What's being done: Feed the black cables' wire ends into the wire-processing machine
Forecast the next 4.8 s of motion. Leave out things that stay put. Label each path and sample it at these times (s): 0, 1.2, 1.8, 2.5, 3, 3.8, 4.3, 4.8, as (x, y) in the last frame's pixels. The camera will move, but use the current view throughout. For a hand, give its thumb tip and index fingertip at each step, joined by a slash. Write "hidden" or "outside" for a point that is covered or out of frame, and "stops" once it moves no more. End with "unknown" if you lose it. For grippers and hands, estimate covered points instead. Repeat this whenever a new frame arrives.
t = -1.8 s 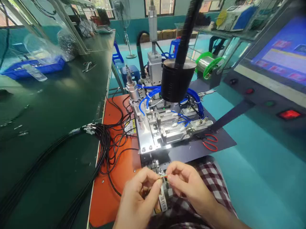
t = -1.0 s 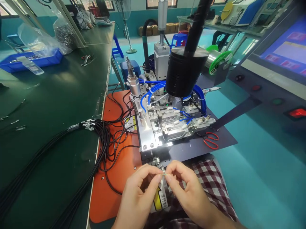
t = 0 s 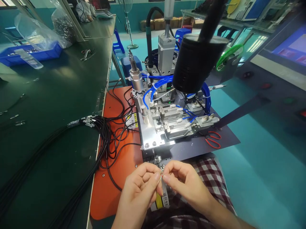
left hand: (163, 171)/(163, 177) (162, 171)/(164, 169) (163, 169)/(161, 174) (167, 173)/(163, 180) (167, 178)/(164, 174) (166, 181)/(162, 186) (168, 186)/(164, 190) (171, 189)/(164, 195)
right hand: (162, 175)/(165, 178) (167, 176)/(163, 173) (165, 173)/(166, 179) (165, 172)/(166, 177) (169, 176)/(172, 183) (163, 175)/(168, 180) (166, 180)/(169, 187) (165, 179)/(170, 188)

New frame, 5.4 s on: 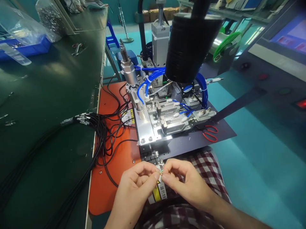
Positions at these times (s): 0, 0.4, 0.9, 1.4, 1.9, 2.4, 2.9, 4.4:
black cable with colored wire ends: (110, 177) (110, 177) (110, 178) (110, 178) (107, 182) (105, 180) (107, 179) (108, 179)
left hand: (162, 170)/(159, 177) (161, 170)/(158, 177) (160, 167)/(157, 175) (158, 170)/(157, 176) (150, 165)/(156, 163) (145, 162)/(155, 156) stops
right hand: (158, 175)/(165, 183) (163, 170)/(165, 173) (160, 165)/(163, 172) (161, 166)/(163, 175) (162, 153)/(166, 159) (158, 150)/(163, 156) (158, 149)/(162, 156) (161, 151)/(162, 157)

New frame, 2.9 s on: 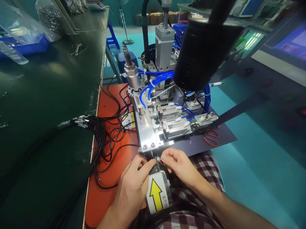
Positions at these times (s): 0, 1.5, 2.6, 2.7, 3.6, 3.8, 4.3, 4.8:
right hand: (160, 155)/(164, 162) (163, 157)/(164, 162) (162, 156)/(163, 160) (161, 156)/(162, 161) (162, 156)/(163, 162) (161, 156)/(163, 162) (163, 162)/(161, 168) (163, 155)/(164, 161)

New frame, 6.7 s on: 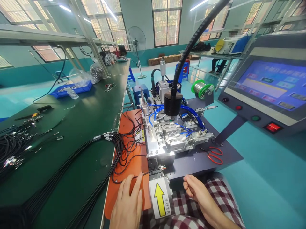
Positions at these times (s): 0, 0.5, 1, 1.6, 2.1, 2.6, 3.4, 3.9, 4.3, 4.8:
black cable with colored wire ends: hidden hidden (101, 180) (127, 186) (142, 168) (141, 182) (132, 169) stops
left hand: (137, 191)/(141, 174) (138, 162)/(143, 152) (102, 185)/(107, 183) (128, 177)/(136, 165) (96, 186)/(102, 176) (129, 192)/(138, 180) (163, 179)/(167, 185) (164, 178)/(165, 185) (164, 177)/(163, 183) (162, 173)/(164, 173)
right hand: (185, 174)/(184, 183) (186, 182)/(187, 193) unknown

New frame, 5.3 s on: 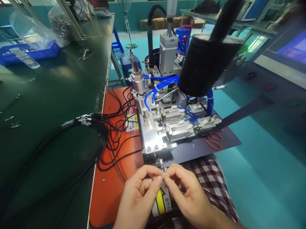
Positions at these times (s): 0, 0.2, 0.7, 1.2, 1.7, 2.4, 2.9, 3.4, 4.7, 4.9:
left hand: (166, 178)/(163, 181) (166, 178)/(164, 182) (165, 178)/(163, 181) (166, 181)/(164, 183) (168, 186)/(168, 190) (164, 175)/(160, 181) (161, 173)/(158, 180) (165, 176)/(161, 182) (162, 176)/(166, 180) (157, 170)/(162, 168)
right hand: (166, 180)/(166, 186) (167, 173)/(169, 180) (164, 181)/(167, 181) (166, 179)/(167, 183) (169, 179)/(171, 184) (162, 174)/(165, 179) (161, 175)/(165, 179) (162, 173)/(167, 179) (163, 169)/(170, 178) (166, 160)/(171, 169)

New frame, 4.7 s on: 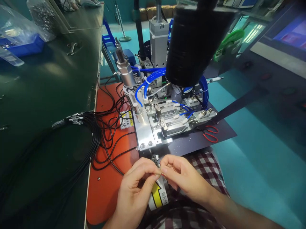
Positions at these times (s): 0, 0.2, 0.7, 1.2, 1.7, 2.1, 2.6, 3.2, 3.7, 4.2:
left hand: (157, 172)/(161, 176) (152, 167)/(157, 165) (147, 168)/(157, 159) stops
right hand: (157, 166)/(165, 173) (161, 156)/(166, 165) (158, 153)/(163, 159) (160, 154)/(162, 160) (162, 154)/(163, 161) stops

